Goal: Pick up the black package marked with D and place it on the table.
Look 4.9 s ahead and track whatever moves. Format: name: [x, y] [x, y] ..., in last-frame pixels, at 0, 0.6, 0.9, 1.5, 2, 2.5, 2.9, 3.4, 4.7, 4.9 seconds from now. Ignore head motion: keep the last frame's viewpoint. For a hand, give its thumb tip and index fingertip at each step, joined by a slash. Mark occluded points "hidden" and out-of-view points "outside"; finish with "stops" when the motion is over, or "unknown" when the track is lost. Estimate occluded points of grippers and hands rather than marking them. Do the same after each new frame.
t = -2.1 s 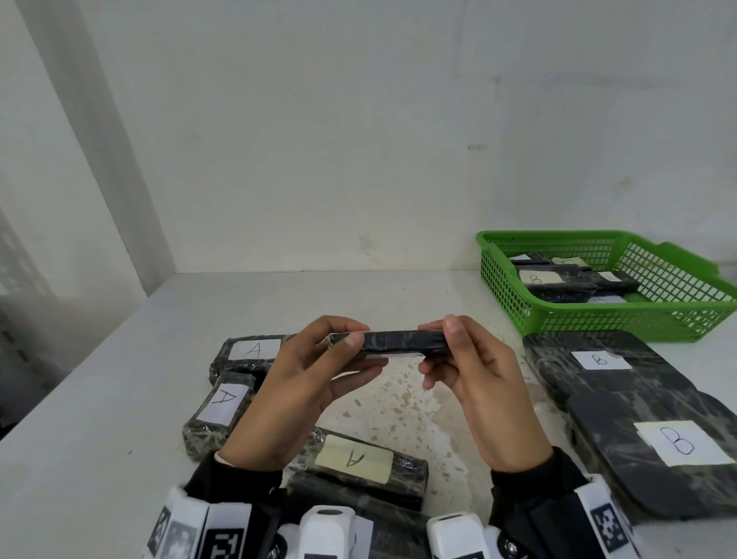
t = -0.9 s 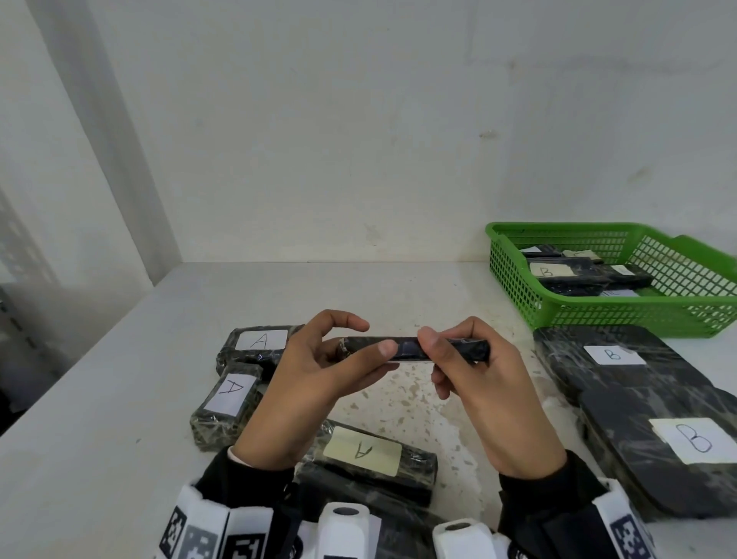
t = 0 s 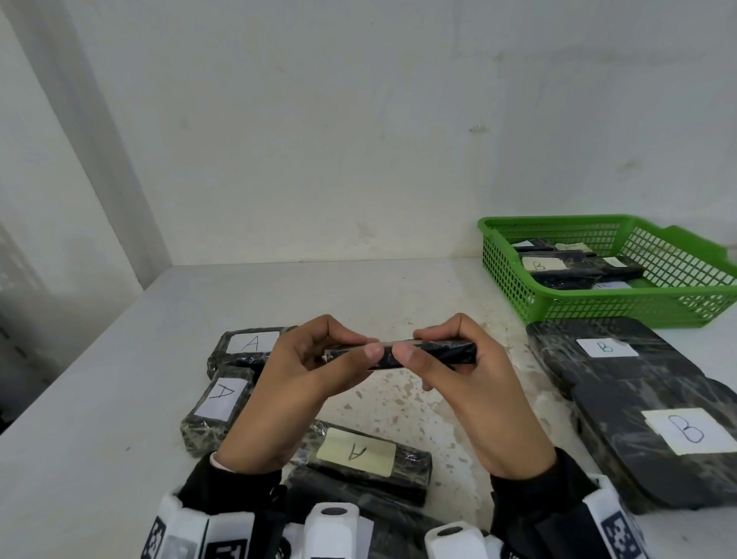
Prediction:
small slim black package with white label: [400, 354] [380, 341] [388, 328] [393, 343] [401, 354] [409, 355] [401, 346] [392, 342] stops
left hand: [380, 356]/[371, 356] [347, 345]/[339, 304] [347, 329]/[352, 314] [341, 331]/[358, 330] [365, 339]/[367, 343] [379, 371]/[372, 346] [378, 365]/[368, 336] [347, 339]/[354, 347] [348, 336]/[354, 346] [359, 342]/[350, 355]
right hand: [409, 356]/[417, 343] [434, 331]/[433, 288] [439, 330]/[436, 297] [454, 315]/[419, 328] [432, 330]/[430, 342] [425, 345]/[435, 345] [416, 351]/[421, 331] [418, 356]/[417, 321] [456, 314]/[426, 327] [440, 320]/[418, 336]

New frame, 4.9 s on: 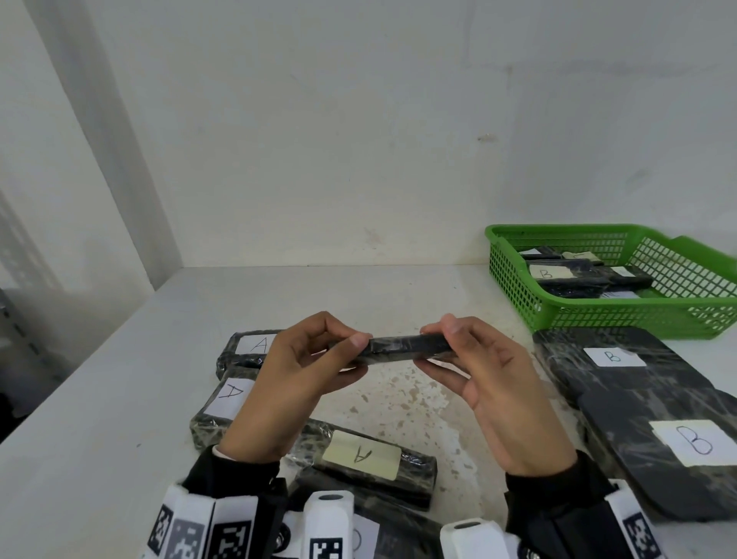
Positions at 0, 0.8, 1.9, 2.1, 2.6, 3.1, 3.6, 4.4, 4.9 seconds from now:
small slim black package with white label: [401, 348] [404, 359] [389, 337] [398, 339] [399, 332] [403, 347] [403, 357] [399, 362] [405, 357]
left hand: [368, 345]/[358, 357] [381, 361]/[367, 367] [364, 347]/[345, 330] [358, 333]/[350, 328] [361, 344]/[355, 323] [382, 359]/[392, 342] [392, 361]/[392, 348] [391, 360]/[398, 351] [404, 363]/[403, 345]
right hand: [448, 325]/[426, 340] [419, 351]/[422, 353] [453, 321]/[425, 310] [472, 307]/[416, 311] [451, 331]/[418, 319] [441, 332]/[397, 331] [429, 344]/[400, 346] [415, 354]/[402, 353] [418, 350]/[407, 347]

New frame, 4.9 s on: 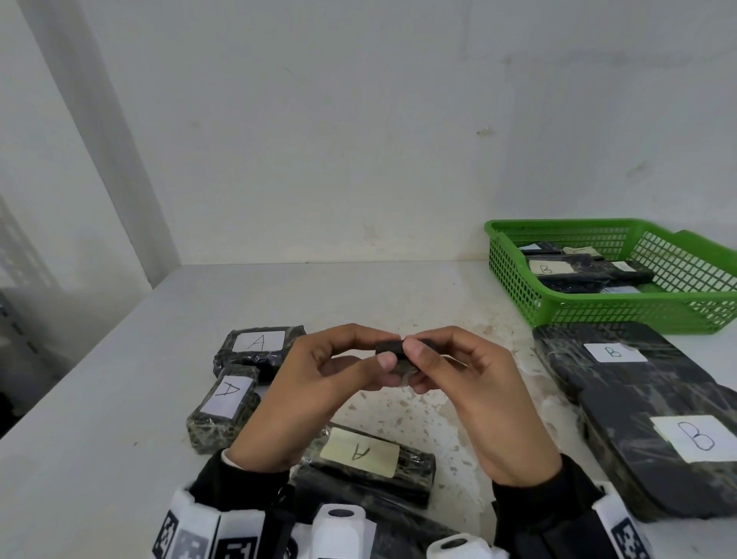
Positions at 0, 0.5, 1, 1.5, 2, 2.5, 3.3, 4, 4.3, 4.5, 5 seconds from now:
small slim black package with white label: [402, 354] [387, 353] [404, 341] [394, 351] [402, 360] [406, 362] [397, 373] [387, 368] [391, 355] [389, 358] [431, 339]
left hand: [400, 360]/[400, 341] [381, 359]/[389, 348] [415, 393]/[394, 288] [391, 359]/[397, 337] [389, 357]/[401, 345] [385, 361]/[400, 349] [387, 355]/[400, 348] [360, 319]/[360, 324] [333, 317]/[340, 292] [352, 330]/[352, 298] [376, 320]/[370, 300]
right hand: [414, 347]/[403, 344] [418, 351]/[408, 320] [425, 338]/[415, 325] [417, 348]/[398, 336] [421, 345]/[403, 351] [421, 342]/[405, 357] [420, 339]/[402, 349] [412, 357]/[398, 338] [419, 344]/[404, 353] [420, 343]/[404, 355] [491, 342]/[479, 329]

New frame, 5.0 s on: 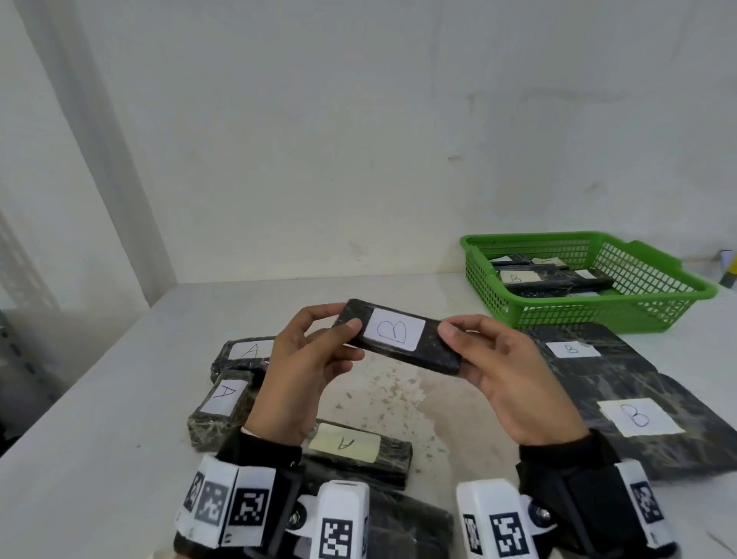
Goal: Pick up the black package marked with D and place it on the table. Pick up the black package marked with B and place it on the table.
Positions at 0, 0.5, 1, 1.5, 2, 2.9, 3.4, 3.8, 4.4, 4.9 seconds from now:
small slim black package with white label: [400, 335] [588, 358] [673, 345] [655, 365] [651, 359] stops
thick black package with red B label: [368, 515] [368, 515] [368, 515] [368, 515] [368, 515] [368, 515] [368, 515] [331, 539] [340, 387] [365, 369]
left hand: [353, 321]/[349, 306] [549, 330]/[537, 316] [563, 391]/[562, 382] [547, 389]/[554, 383] [584, 413]/[549, 385] [510, 383]/[509, 378] [258, 484]/[243, 470] [270, 538]/[257, 498] [290, 375]/[292, 383] [309, 341]/[324, 346]
right hand: [449, 336]/[441, 327] [644, 383]/[623, 358] [713, 363]/[713, 359] [681, 380]/[691, 381] [670, 376]/[690, 381] [632, 369]/[617, 357] [415, 544]/[426, 486] [405, 525]/[413, 530] [402, 359]/[383, 369] [421, 328]/[400, 341]

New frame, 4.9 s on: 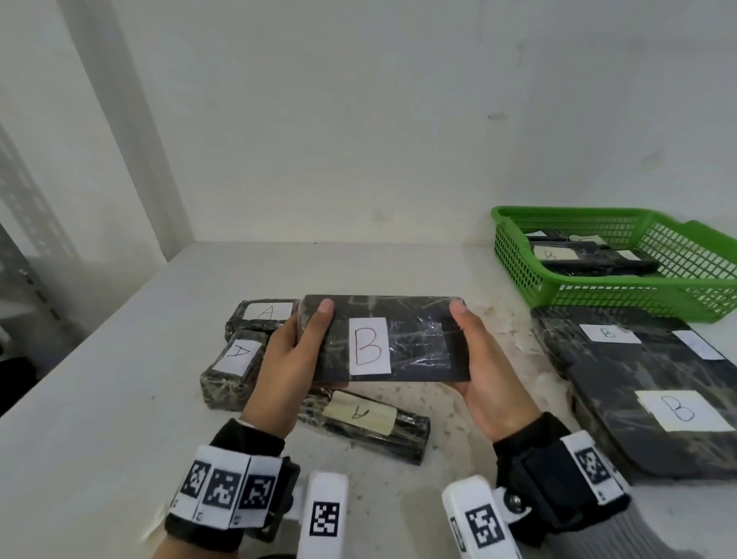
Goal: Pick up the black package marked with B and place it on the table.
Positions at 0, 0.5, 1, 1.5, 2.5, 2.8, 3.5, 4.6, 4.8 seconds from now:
thick black package with red B label: [386, 339] [389, 347] [389, 348] [391, 350] [388, 317] [389, 313] [394, 320] [404, 329] [401, 328]
left hand: [328, 305]/[343, 312] [336, 315]/[349, 311] [355, 333]/[351, 318] [364, 339]/[353, 320] [351, 342]/[345, 311] [356, 331]/[344, 309] [346, 328]/[344, 300] [388, 372]/[361, 309] [387, 360]/[358, 303]
right hand: [451, 299]/[424, 312] [460, 299]/[436, 299] [444, 314]/[433, 304] [427, 341]/[429, 320] [441, 344]/[435, 295] [458, 322]/[442, 286] [423, 359]/[444, 292] [443, 333]/[456, 293] [459, 316]/[454, 289]

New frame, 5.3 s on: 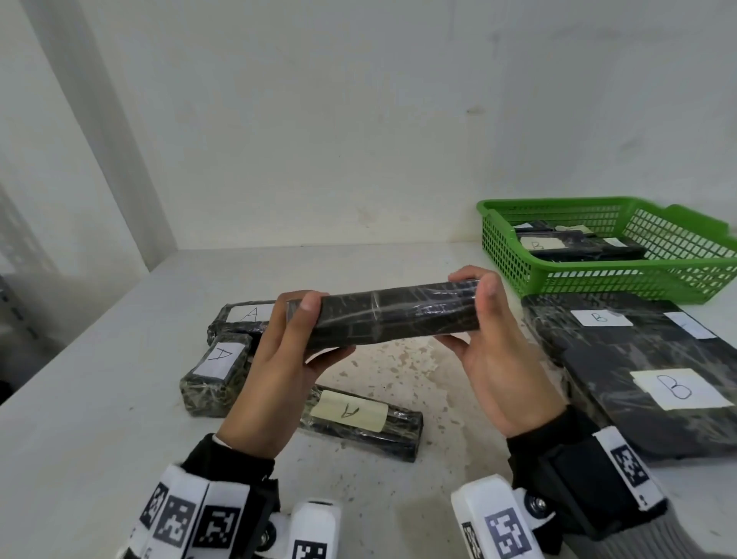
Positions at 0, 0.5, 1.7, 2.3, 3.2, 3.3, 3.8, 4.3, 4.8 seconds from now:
thick black package with red B label: [385, 316] [385, 323] [389, 332] [386, 328] [378, 314] [376, 315] [394, 349] [394, 365] [390, 361]
left hand: [314, 302]/[333, 310] [324, 313]/[332, 313] [355, 338]/[330, 316] [343, 318]/[326, 313] [310, 317]/[314, 277] [310, 319]/[310, 275] [321, 310]/[346, 310] [326, 305]/[355, 319] [325, 306]/[347, 327]
right hand: [489, 286]/[448, 288] [485, 286]/[461, 302] [414, 347]/[451, 313] [447, 311]/[445, 308] [451, 304]/[429, 278] [444, 308]/[426, 280] [462, 280]/[437, 308] [436, 312]/[449, 323] [408, 349]/[437, 315]

